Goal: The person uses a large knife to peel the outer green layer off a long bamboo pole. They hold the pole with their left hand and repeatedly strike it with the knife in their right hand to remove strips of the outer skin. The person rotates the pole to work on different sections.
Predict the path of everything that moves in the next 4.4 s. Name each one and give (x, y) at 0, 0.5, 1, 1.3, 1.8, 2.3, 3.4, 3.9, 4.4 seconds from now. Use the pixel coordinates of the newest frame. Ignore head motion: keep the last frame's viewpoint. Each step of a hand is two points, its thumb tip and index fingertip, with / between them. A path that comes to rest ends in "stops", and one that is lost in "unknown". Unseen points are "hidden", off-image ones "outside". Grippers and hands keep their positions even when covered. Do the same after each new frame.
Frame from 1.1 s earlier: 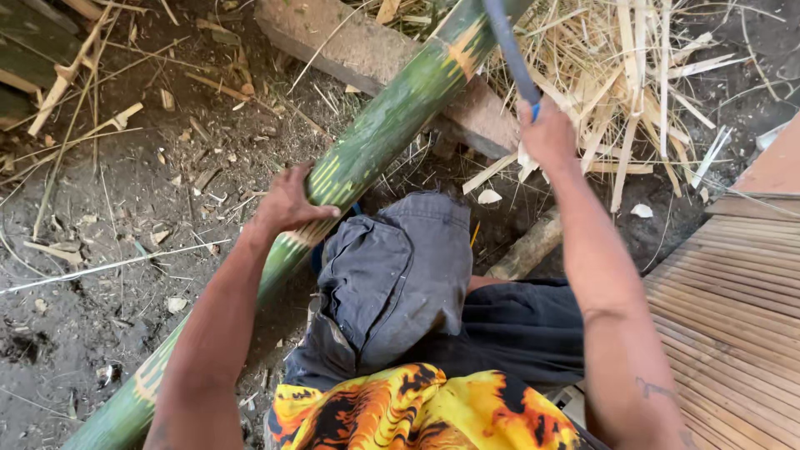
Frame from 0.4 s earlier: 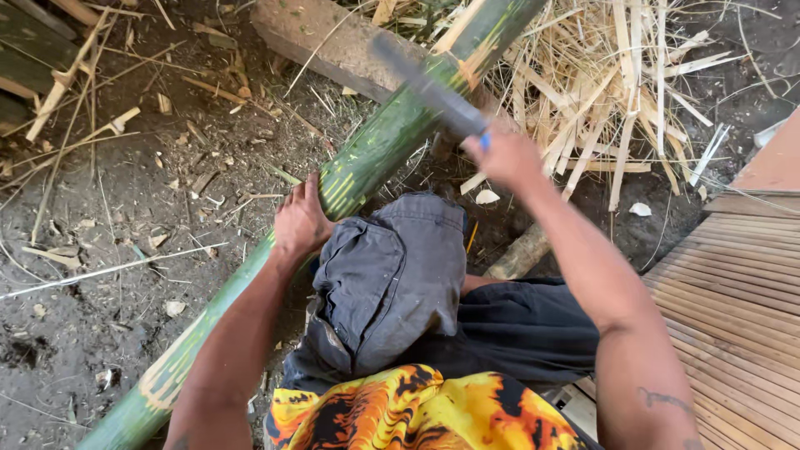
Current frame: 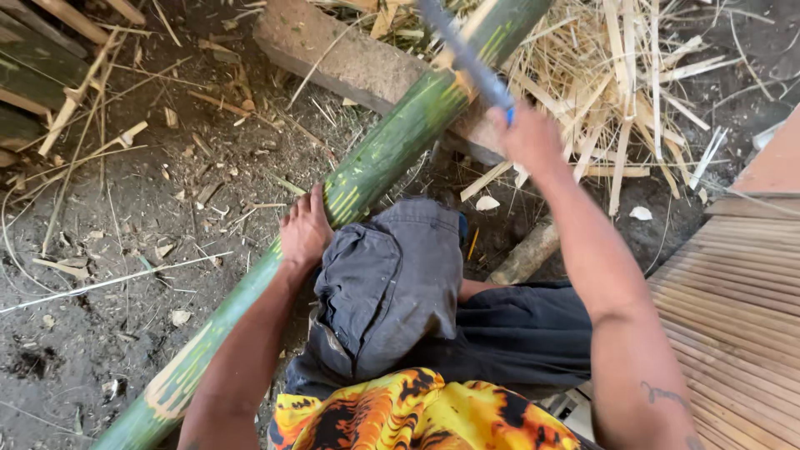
long green bamboo pole: (338, 200) (336, 201) (339, 208) (336, 202) (261, 289) (204, 373) outside outside outside
large knife with blue handle: (468, 60) (467, 74) (426, 133) (630, 59) (472, 149) outside stops
left hand: (332, 217)/(314, 182) (329, 215)/(314, 183) (335, 218)/(318, 183) (346, 220)/(316, 181) (268, 293)/(258, 289) (192, 390)/(213, 358) outside unknown
right hand: (489, 110)/(508, 123) (499, 123)/(516, 129) (489, 173)/(504, 144) (614, 81)/(599, 114) (457, 169)/(486, 169) (251, 232)/(204, 193) (48, 394)/outside unknown

